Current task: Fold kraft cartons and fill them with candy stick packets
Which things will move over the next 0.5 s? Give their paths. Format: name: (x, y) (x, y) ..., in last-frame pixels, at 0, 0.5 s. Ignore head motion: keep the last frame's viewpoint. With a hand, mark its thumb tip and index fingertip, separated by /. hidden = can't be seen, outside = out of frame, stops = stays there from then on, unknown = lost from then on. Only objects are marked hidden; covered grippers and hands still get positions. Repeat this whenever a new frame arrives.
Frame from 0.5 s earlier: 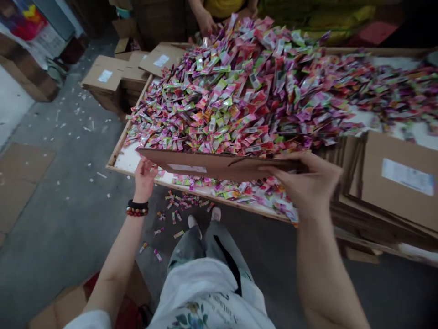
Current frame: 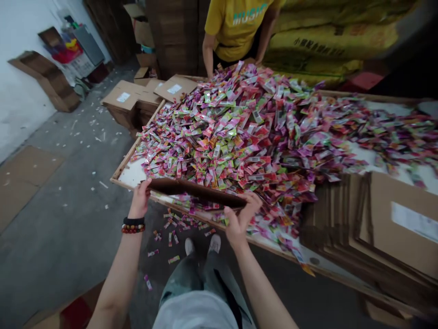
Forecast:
kraft carton with white label: (197, 193) (186, 183)
left hand: (153, 180)/(153, 183) (164, 172)/(167, 178)
right hand: (225, 210)/(232, 200) (192, 179)/(200, 165)

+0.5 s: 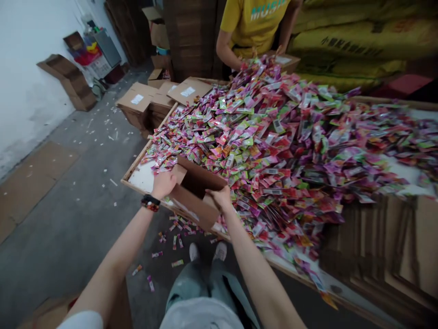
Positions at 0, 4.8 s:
kraft carton with white label: (197, 192) (165, 185)

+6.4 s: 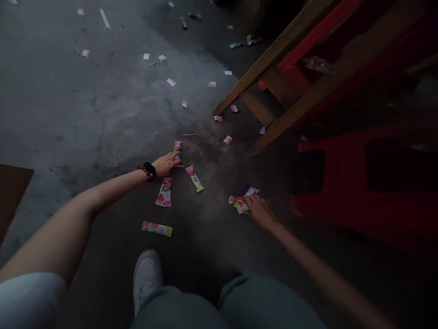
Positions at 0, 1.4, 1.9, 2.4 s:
left hand: (171, 168)/(181, 163) (159, 225)/(159, 225) unknown

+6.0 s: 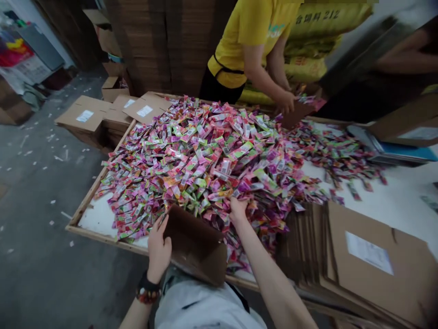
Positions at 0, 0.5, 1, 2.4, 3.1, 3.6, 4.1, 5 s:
kraft carton with white label: (196, 245) (197, 253) (190, 231) (176, 256) (182, 237) (174, 256) (174, 247) (179, 247)
handful of candy stick packets: (236, 196) (219, 215) (198, 238) hidden hidden hidden hidden hidden
handful of candy stick packets: hidden hidden hidden hidden (176, 172) (190, 220) hidden hidden
left hand: (166, 237)/(169, 214) (176, 234)/(175, 209) (169, 242)/(170, 218) (164, 243)/(165, 219) (163, 249)/(163, 222) (168, 240)/(165, 217) (158, 253)/(159, 226) (156, 256)/(156, 231)

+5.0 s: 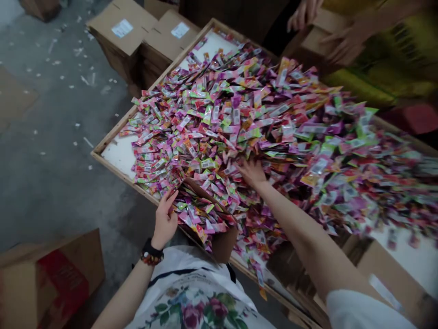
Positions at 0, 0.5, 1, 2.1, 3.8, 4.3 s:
kraft carton with white label: (205, 218) (194, 220) (189, 222) (204, 218) outside outside
kraft carton with white label: (391, 291) (391, 291) (391, 291) (391, 291) (391, 291) outside
handful of candy stick packets: (243, 164) (203, 201) (187, 211) hidden hidden hidden
left hand: (173, 212)/(179, 191) (176, 213)/(180, 189) (174, 212)/(170, 191) (177, 188)/(179, 195) outside (382, 294)/(356, 255)
right hand: (243, 171)/(233, 164) (206, 207)/(205, 188) (200, 231)/(193, 202) (231, 219)/(232, 215) outside unknown

